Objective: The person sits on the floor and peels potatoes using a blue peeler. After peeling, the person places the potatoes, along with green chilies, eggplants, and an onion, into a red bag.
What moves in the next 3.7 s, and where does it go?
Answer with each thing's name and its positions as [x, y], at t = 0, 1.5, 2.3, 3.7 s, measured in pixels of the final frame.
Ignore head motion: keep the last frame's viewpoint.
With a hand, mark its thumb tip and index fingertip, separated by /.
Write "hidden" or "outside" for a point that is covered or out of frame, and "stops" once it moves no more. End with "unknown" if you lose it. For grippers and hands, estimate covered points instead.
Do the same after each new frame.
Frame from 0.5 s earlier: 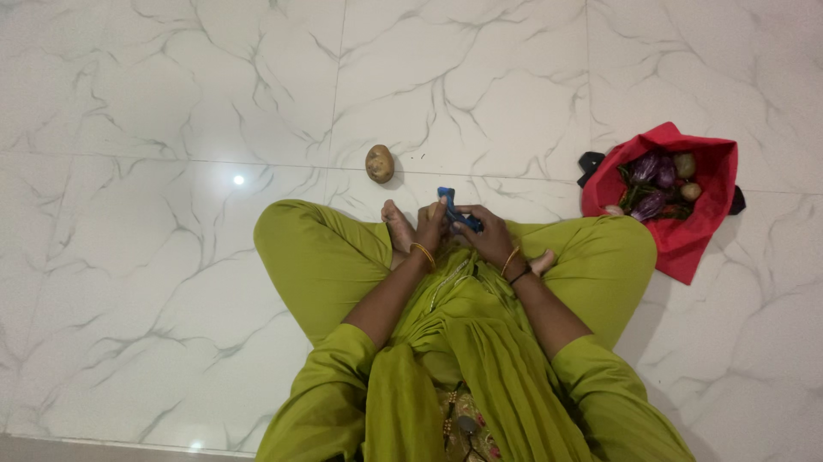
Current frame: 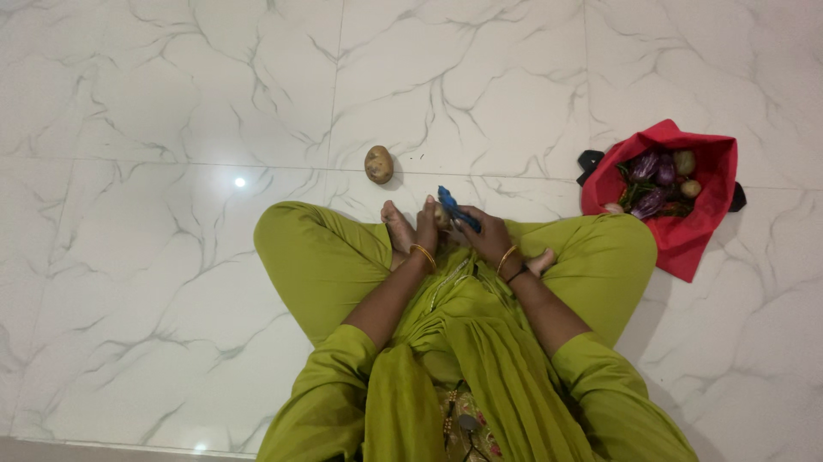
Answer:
left hand: [429, 195]/[446, 210] [453, 203]/[459, 212] [445, 202]/[451, 210] [444, 201]/[457, 219]
right hand: [457, 221]/[458, 206] [474, 211]/[474, 206] [468, 216]/[462, 201] [468, 218]/[459, 204]

